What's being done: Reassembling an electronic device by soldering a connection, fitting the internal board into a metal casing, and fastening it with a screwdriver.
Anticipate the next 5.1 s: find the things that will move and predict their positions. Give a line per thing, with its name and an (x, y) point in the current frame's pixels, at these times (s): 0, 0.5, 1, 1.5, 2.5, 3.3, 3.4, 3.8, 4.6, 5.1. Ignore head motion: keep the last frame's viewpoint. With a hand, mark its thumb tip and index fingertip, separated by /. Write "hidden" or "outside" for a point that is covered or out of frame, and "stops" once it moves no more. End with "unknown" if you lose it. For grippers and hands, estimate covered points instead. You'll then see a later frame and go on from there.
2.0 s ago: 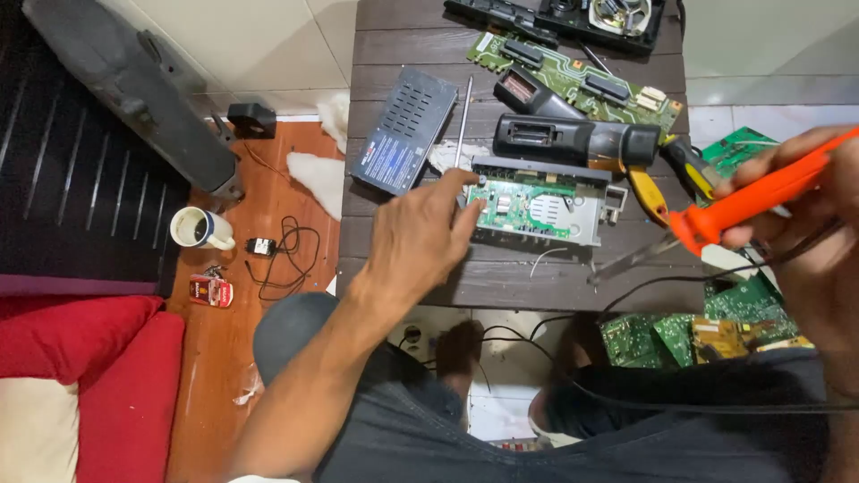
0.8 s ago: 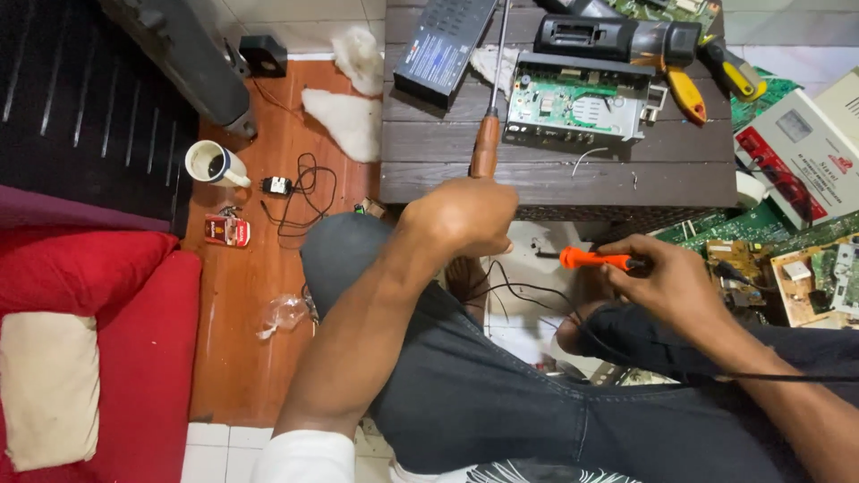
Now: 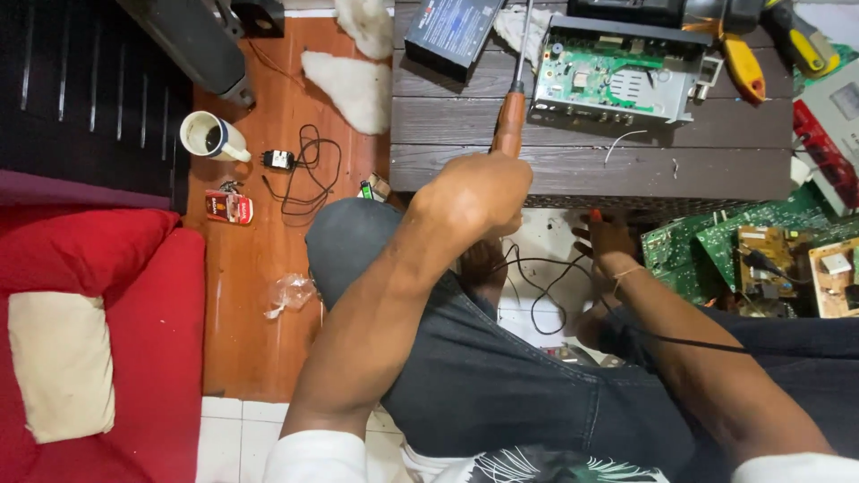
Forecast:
orange soldering iron: (595, 216) (575, 221) stops
black vented cover with blue label: (454, 27) (454, 27) (454, 27) (454, 27) outside outside outside (644, 21) (647, 27) (649, 32)
left hand: (512, 224)/(498, 208) (517, 216)/(499, 202) (500, 197)/(493, 91) (526, 96)/(502, 131) outside (587, 60)/outside (586, 66)/outside (581, 74)/outside (579, 79)/outside (580, 83)/outside
right hand: (588, 214)/(592, 214) (576, 231)/(579, 221) (563, 260)/(548, 238) (645, 306)/(627, 312) outside outside outside (756, 19)/outside (749, 35)/outside (754, 27)/outside

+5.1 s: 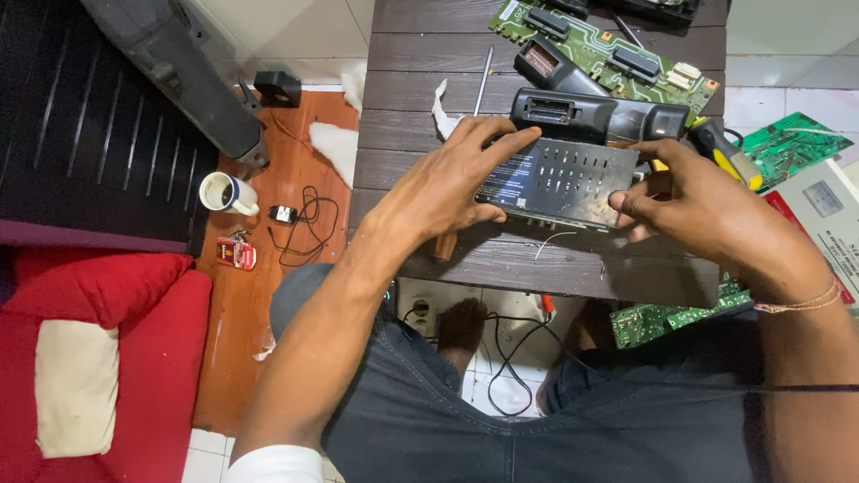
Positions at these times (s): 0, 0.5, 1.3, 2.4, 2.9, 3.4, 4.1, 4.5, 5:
black vented cover with blue label: (556, 180) (558, 183) (555, 108) (431, 55) (414, 61) (407, 43) (514, 94) (530, 102) (538, 106)
metal chassis with green circuit board: (556, 223) (556, 223) (556, 223) (524, 188) (532, 182) (547, 157) (567, 122) (579, 120) (579, 128)
left hand: (493, 220)/(535, 130) (490, 221)/(540, 133) (507, 152)/(465, 42) (484, 133)/(445, 70) (460, 118)/(426, 69) (450, 106)/(428, 57) (547, 169)/(474, 70) (556, 181)/(486, 81) (562, 184)/(488, 82)
right hand: (619, 201)/(631, 157) (613, 208)/(616, 155) (639, 153)/(665, 90) (567, 170)/(574, 129) (582, 172)/(585, 147) (583, 169)/(584, 128) (550, 161)/(584, 107) (550, 161)/(585, 104) (541, 167)/(576, 112)

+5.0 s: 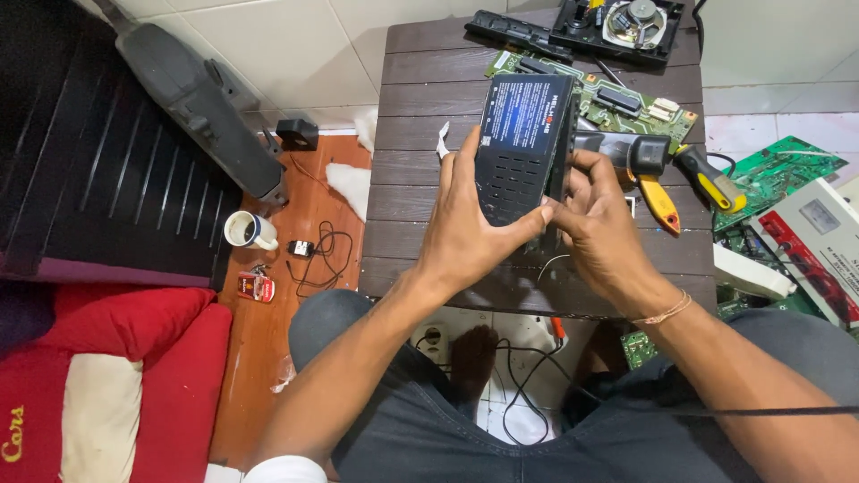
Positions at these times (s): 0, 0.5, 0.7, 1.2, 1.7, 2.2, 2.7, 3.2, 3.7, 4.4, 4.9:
black vented cover with blue label: (523, 148) (515, 145) (518, 146) (522, 149) (525, 151) (511, 139) (528, 147) (532, 151) (533, 152) (453, 119) (481, 172)
metal chassis with green circuit board: (566, 164) (567, 156) (568, 157) (569, 156) (572, 154) (568, 154) (582, 148) (583, 147) (584, 148) (567, 149) (575, 225)
left hand: (549, 215)/(480, 126) (543, 213)/(470, 123) (544, 213)/(471, 123) (548, 217)/(476, 126) (555, 217)/(477, 129) (548, 207)/(466, 117) (559, 216)/(483, 127) (553, 220)/(484, 127) (554, 222)/(486, 126) (481, 176)/(420, 100) (444, 239)/(464, 123)
right hand: (531, 200)/(561, 150) (538, 189)/(569, 143) (539, 188)/(571, 143) (539, 189)/(567, 137) (547, 183)/(571, 128) (558, 169)/(579, 124) (570, 158)/(582, 121) (563, 165)/(575, 126) (561, 168)/(574, 126) (598, 163)/(588, 120) (591, 176)/(553, 166)

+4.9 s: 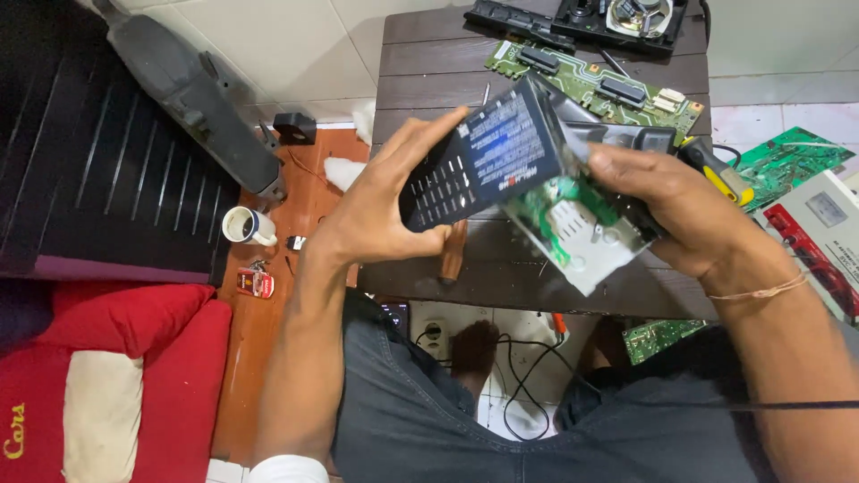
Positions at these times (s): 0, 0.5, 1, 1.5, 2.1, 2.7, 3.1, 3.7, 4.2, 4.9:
black vented cover with blue label: (483, 161) (526, 217) (535, 230) (541, 206) (539, 141) (554, 162) (516, 156) (558, 171) (557, 178) (571, 165)
metal chassis with green circuit board: (580, 215) (584, 280) (587, 290) (604, 256) (620, 141) (630, 147) (594, 163) (569, 224) (569, 231) (577, 218)
left hand: (445, 231)/(465, 110) (451, 267)/(515, 163) (468, 272)/(530, 178) (498, 266)/(530, 161) (538, 231)/(501, 116) (558, 231)/(517, 149) (512, 212)/(492, 148) (558, 254)/(523, 152) (540, 258)/(524, 156) (553, 269)/(530, 152)
right hand: (597, 163)/(557, 153) (583, 206)/(566, 217) (589, 207)/(550, 202) (627, 160)/(608, 177) (751, 136)/(616, 101) (730, 122)/(602, 100) (707, 132)/(585, 124) (628, 185)/(546, 162) (633, 189)/(554, 193) (653, 179)/(575, 153)

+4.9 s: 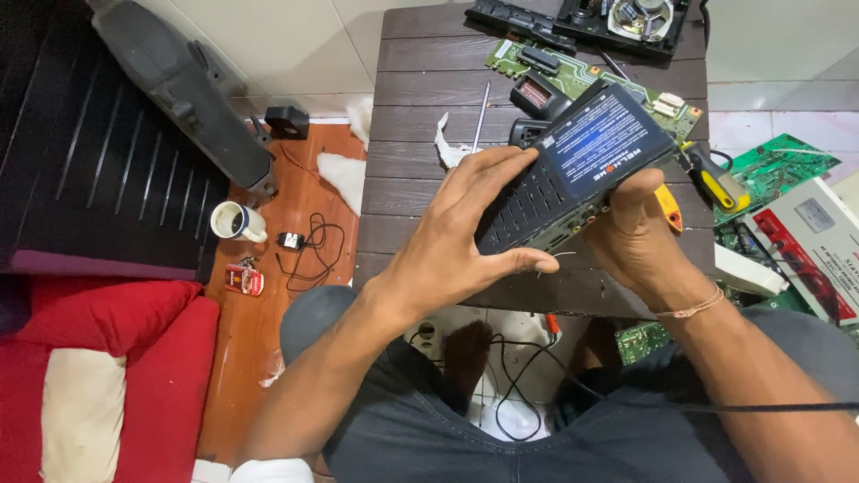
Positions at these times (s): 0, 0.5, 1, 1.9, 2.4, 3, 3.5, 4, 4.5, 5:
black vented cover with blue label: (573, 169) (581, 166) (592, 157) (593, 160) (596, 157) (639, 140) (615, 148) (623, 152) (621, 168) (617, 166)
metal chassis with green circuit board: (577, 221) (583, 219) (592, 217) (591, 216) (593, 212) (627, 195) (600, 229) (608, 236) (610, 248) (603, 247)
left hand: (553, 272)/(532, 155) (560, 269)/(537, 155) (532, 244)/(524, 156) (513, 237)/(522, 161) (514, 236)/(523, 157) (523, 207)/(538, 150) (518, 204)/(546, 163) (565, 256)/(569, 173) (573, 265)/(582, 190) (567, 267)/(572, 191)
right hand: (656, 184)/(575, 156) (666, 178)/(583, 138) (690, 169)/(598, 130) (664, 176)/(602, 169) (654, 174)/(610, 180) (762, 119)/(646, 89) (719, 94)/(644, 104) (687, 99)/(624, 117) (660, 115)/(614, 130) (659, 115)/(616, 127)

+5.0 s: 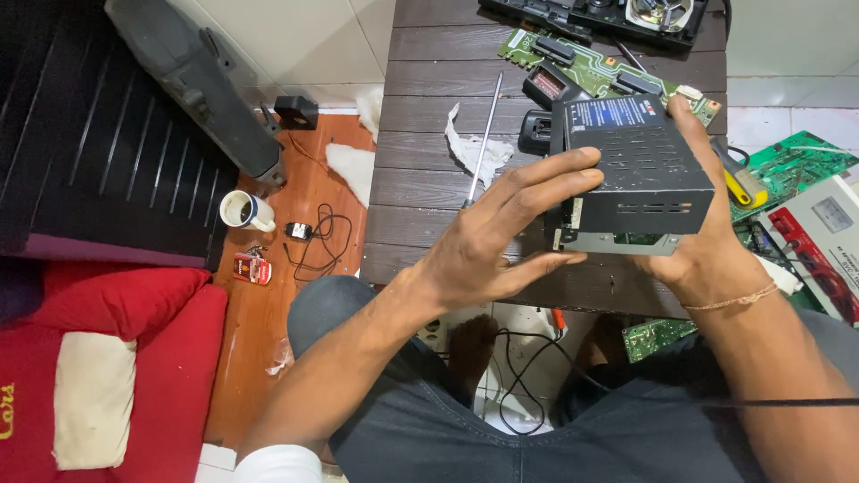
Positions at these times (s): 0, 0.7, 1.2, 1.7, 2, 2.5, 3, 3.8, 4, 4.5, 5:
black vented cover with blue label: (634, 158) (623, 157) (634, 136) (624, 131) (648, 129) (638, 139) (643, 138) (641, 134) (637, 136) (610, 148) (612, 145)
metal chassis with green circuit board: (617, 241) (605, 241) (560, 146) (548, 147) (556, 142) (554, 149) (551, 149) (544, 144) (541, 146) (532, 147) (535, 150)
left hand: (580, 261)/(588, 183) (567, 251)/(592, 192) (536, 208)/(527, 116) (531, 182)/(522, 128) (528, 180)/(513, 120) (525, 181)/(513, 124) (521, 182)/(509, 124) (506, 175)/(497, 114) (498, 169)/(493, 114) (513, 179)/(505, 125) (514, 182)/(504, 128)
right hand: (679, 107)/(633, 118) (654, 150)/(639, 148) (670, 141)/(659, 137) (661, 130)/(636, 133) (691, 107)/(657, 108) (656, 123)/(653, 88) (665, 119)/(658, 92) (667, 114)/(651, 86) (663, 117)/(649, 87) (633, 131)/(621, 99) (639, 128)/(628, 103)

